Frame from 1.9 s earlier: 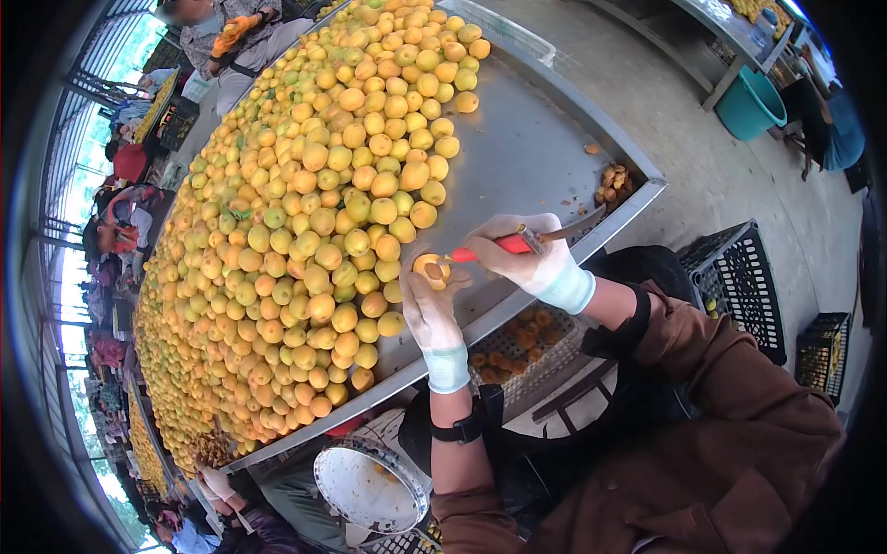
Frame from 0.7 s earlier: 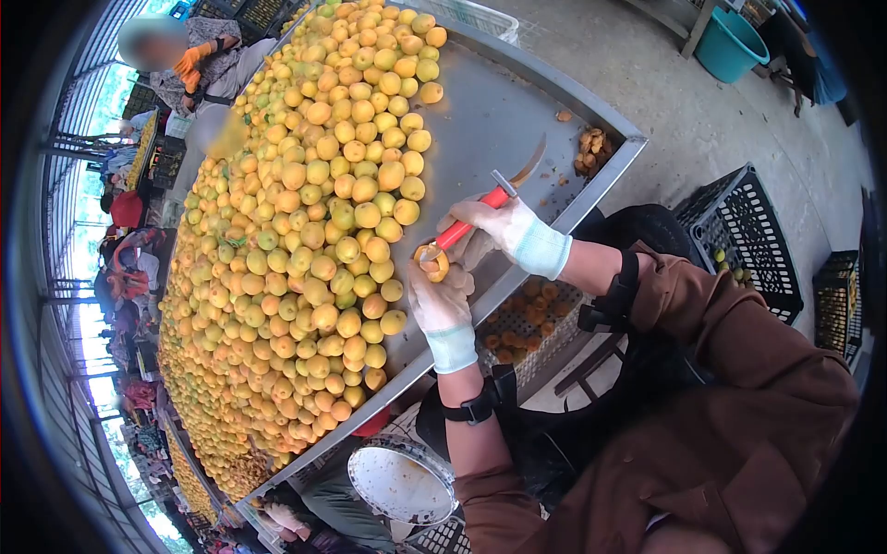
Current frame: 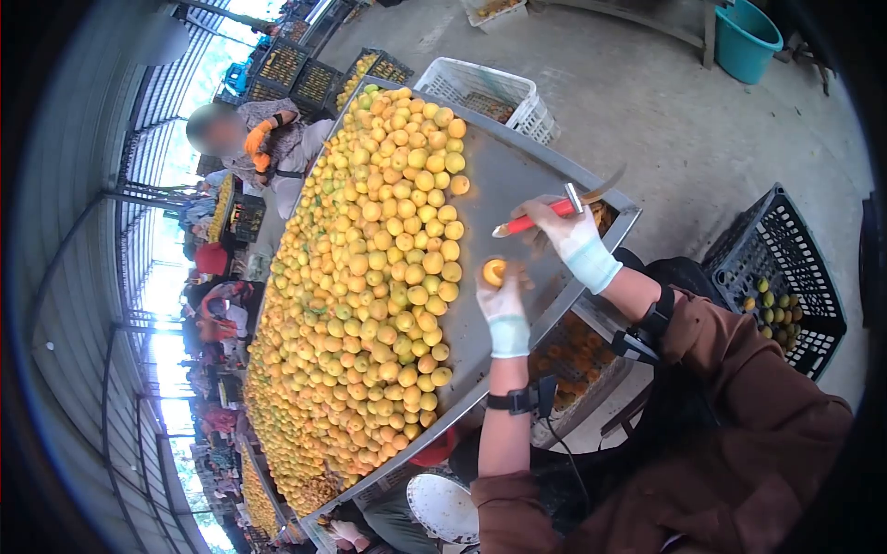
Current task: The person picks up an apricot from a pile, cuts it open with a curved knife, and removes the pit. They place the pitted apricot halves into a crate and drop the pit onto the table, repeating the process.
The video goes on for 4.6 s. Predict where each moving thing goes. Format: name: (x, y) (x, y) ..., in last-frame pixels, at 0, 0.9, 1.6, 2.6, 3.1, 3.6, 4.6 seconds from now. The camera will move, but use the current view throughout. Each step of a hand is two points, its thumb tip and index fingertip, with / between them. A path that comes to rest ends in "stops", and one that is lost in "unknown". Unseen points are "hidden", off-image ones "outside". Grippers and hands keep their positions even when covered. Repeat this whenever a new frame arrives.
red-handled curved knife: (561, 208) (552, 191) (534, 199) (499, 241) (487, 251) (454, 326) (456, 355)
yellow apricot: hidden hidden hidden (341, 223) (321, 249) (413, 358) (409, 355)
left hand: (511, 260)/(503, 259) (530, 359)/(520, 348) (432, 272)/(415, 246) (347, 229)/(333, 221) (307, 252)/(326, 244) (393, 363)/(403, 339) (408, 357)/(401, 344)
right hand: (530, 205)/(521, 214) (535, 205)/(537, 214) (522, 217)/(531, 227) (489, 258)/(498, 262) (478, 271)/(484, 272) (456, 342)/(459, 331) (453, 369)/(466, 355)

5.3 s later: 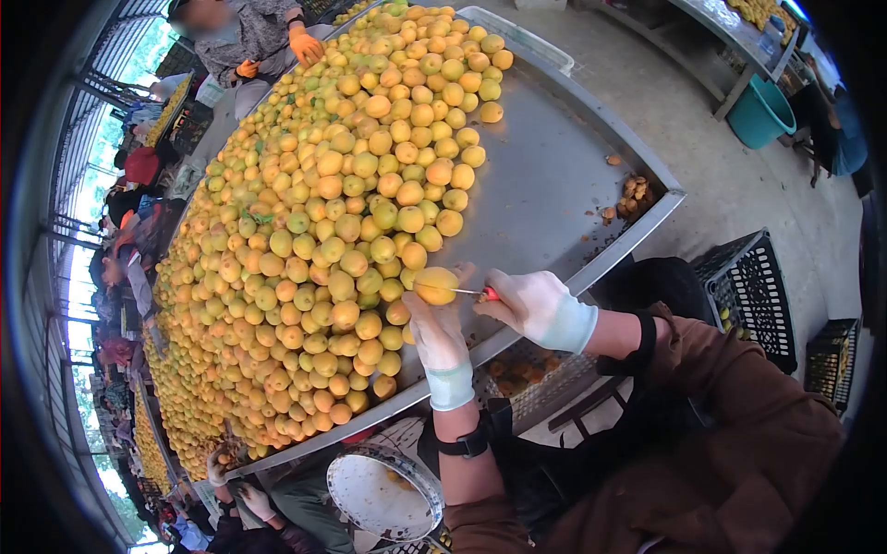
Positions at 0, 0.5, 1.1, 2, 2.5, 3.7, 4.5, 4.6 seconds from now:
red-handled curved knife: (486, 292) (485, 294) (489, 282) (498, 276) (503, 281) (489, 284) (514, 245) (517, 246)
yellow apricot: (435, 285) (452, 283) (453, 273) (461, 269) (468, 267) (462, 273) (498, 271) (499, 273)
left hand: (403, 297)/(435, 268) (423, 291)/(456, 270) (441, 282)/(443, 261) (449, 275)/(454, 254) (460, 274)/(462, 255) (454, 279)/(467, 266) (511, 277)/(488, 250) (513, 279)/(490, 253)
right hand: (481, 309)/(499, 295) (478, 307)/(495, 289) (484, 296)/(502, 286) (493, 289)/(510, 283) (499, 293)/(520, 284) (491, 302)/(491, 293) (506, 277)/(494, 259) (507, 277)/(497, 263)

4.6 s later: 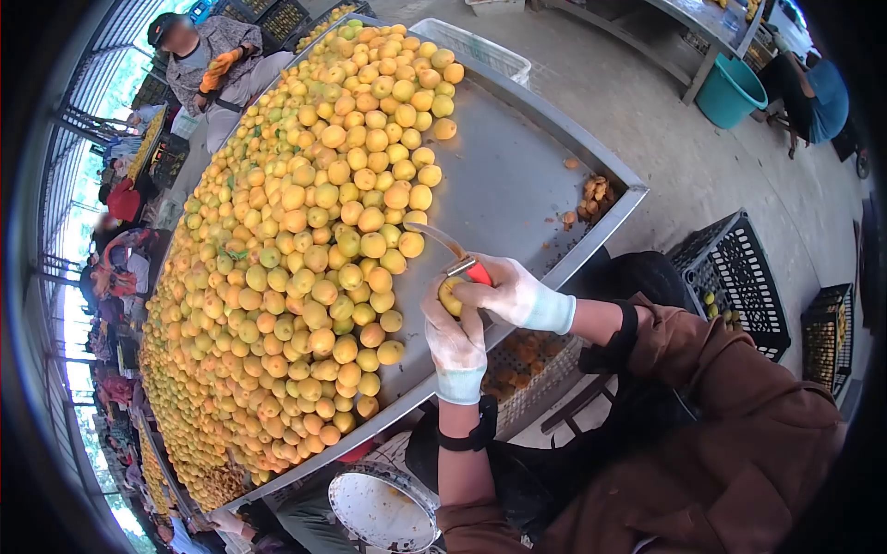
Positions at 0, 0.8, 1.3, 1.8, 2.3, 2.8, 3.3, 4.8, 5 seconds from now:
red-handled curved knife: (468, 266) (484, 295) (527, 233) (526, 273) (521, 274) (522, 236) (522, 258) stops
yellow apricot: (453, 294) (402, 311) (423, 305) (433, 304) (443, 298) (444, 303) (417, 288) (441, 285) (439, 286)
left hand: (467, 298)/(443, 275) (374, 312)/(398, 287) (394, 299)/(419, 281) (408, 302)/(430, 280) (419, 295)/(439, 276) (416, 298)/(433, 279) (401, 298)/(404, 269) (419, 292)/(432, 267) (413, 291)/(433, 268)
right hand: (460, 298)/(452, 283) (478, 314)/(478, 308) (496, 251)/(486, 257) (491, 300)/(473, 285) (486, 300)/(474, 283) (485, 256)/(481, 263) (482, 266)/(471, 266) (487, 253)/(470, 268) (487, 252)/(470, 267)

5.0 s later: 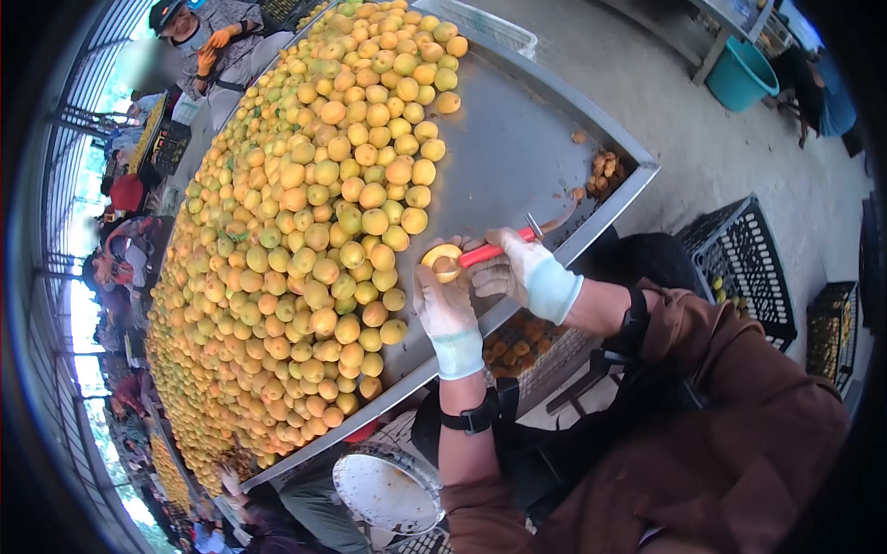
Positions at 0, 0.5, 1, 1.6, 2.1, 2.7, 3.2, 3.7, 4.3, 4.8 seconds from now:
red-handled curved knife: (524, 235) (523, 207) (463, 276) (484, 229) (475, 257) (484, 276) (568, 162) (582, 147) (542, 171) (504, 214)
yellow apricot: (442, 263) (435, 277) (450, 290) (465, 278) (473, 284) (474, 292) (544, 356) hidden hidden hidden
yellow apricot: hidden hidden hidden hidden hidden hidden hidden hidden (281, 176) (337, 241)
left hand: (415, 269)/(435, 244) (389, 270)/(438, 251) (403, 273)/(466, 271) (443, 270)/(460, 257) (478, 281)/(459, 260) (450, 282)/(469, 271) (552, 344)/(540, 339) (341, 255)/(334, 249) (301, 172)/(274, 177) (354, 249)/(320, 231)
right hand: (493, 228)/(475, 244) (496, 216)/(491, 237) (466, 307)/(449, 266) (469, 255)/(465, 249) (477, 278)/(476, 258) (482, 287)/(476, 264) (586, 178)/(582, 165) (588, 165)/(593, 157) (540, 185)/(545, 174) (507, 238)/(510, 229)

